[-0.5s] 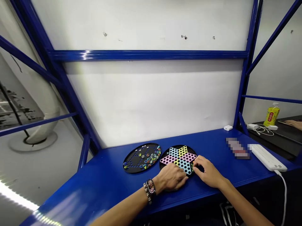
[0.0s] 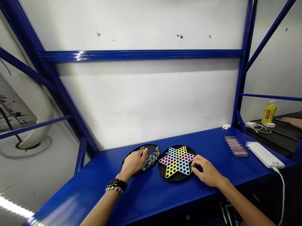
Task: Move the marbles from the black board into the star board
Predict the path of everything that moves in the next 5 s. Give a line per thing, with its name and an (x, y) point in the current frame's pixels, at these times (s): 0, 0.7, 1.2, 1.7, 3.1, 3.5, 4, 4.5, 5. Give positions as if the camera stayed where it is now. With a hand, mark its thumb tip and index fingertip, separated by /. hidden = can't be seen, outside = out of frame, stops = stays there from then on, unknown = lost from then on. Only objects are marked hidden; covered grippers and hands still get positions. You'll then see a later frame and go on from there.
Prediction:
left hand: (149, 150)/(147, 160) (162, 154)/(163, 160) (179, 161)/(178, 166) (199, 164)/(195, 160) (197, 164)/(191, 171) (183, 149)/(178, 160) (157, 147)/(156, 151) (197, 163)/(194, 162) (194, 165)/(192, 168)
right hand: (193, 168)/(193, 170) (190, 170)/(189, 164) (189, 169)/(191, 162) (203, 157)/(200, 154) (200, 159)/(199, 162) (199, 159)/(199, 163) stops

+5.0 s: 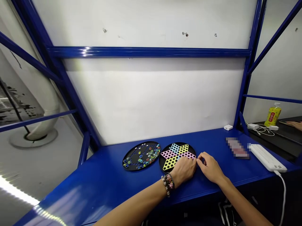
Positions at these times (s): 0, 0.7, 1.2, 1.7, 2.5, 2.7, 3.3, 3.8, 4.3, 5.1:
left hand: (194, 164)/(192, 168) (197, 167)/(191, 169) (190, 157)/(183, 166) (152, 145)/(150, 151) (170, 180)/(170, 163) (170, 181)/(170, 164) (170, 180)/(170, 164) (145, 166)/(147, 159) (143, 165)/(146, 163) (146, 159)/(147, 160)
right hand: (198, 159)/(199, 164) (198, 160)/(199, 165) (197, 161)/(198, 165) (196, 161)/(199, 166) (193, 169)/(193, 156) (193, 169)/(193, 156) (193, 169)/(192, 157) stops

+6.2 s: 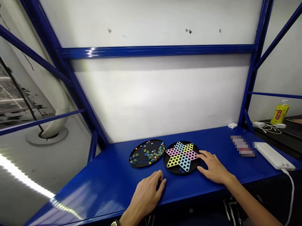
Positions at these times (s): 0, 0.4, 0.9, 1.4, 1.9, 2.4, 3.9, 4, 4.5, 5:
handful of dark blue marbles: hidden hidden hidden hidden hidden hidden (134, 155) (134, 156) (135, 153) (140, 151)
left hand: (163, 179)/(161, 183) (165, 174)/(157, 184) (174, 166)/(166, 176) (178, 154)/(174, 162) (130, 163)/(131, 158) (132, 159)/(133, 157) (134, 157)/(136, 155) (134, 157)/(137, 156) (136, 155)/(138, 153) (140, 153)/(143, 152)

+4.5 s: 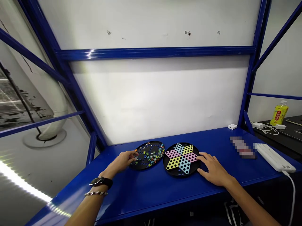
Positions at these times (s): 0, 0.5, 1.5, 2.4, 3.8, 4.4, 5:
handful of dark blue marbles: (135, 156) (141, 154) (142, 153) (169, 159) (174, 168) (178, 172) (178, 172)
left hand: (136, 158)/(138, 156) (140, 155)/(143, 154) (142, 154)/(144, 154) (170, 160)/(172, 160) (175, 170)/(178, 168) (156, 157)/(161, 154) (148, 158)/(151, 157)

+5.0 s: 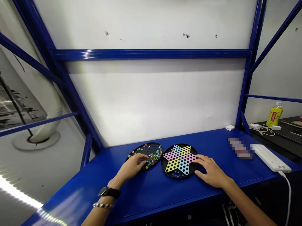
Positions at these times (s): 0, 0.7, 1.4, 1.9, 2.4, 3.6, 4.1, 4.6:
handful of light blue marbles: hidden hidden hidden (159, 149) (156, 152) (162, 153) (164, 164) (164, 164)
left hand: (146, 161)/(148, 159) (151, 163)/(151, 164) (161, 154)/(162, 152) (160, 149)/(161, 149) (158, 151)/(157, 153) (166, 152)/(164, 153) (163, 153)/(163, 156) (158, 157)/(157, 158)

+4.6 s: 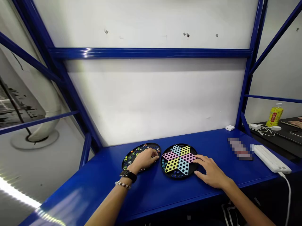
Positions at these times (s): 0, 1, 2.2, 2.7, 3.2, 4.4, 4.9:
left hand: (158, 157)/(157, 158) (139, 158)/(142, 157) (151, 159)/(150, 162) (169, 147)/(170, 148) unknown

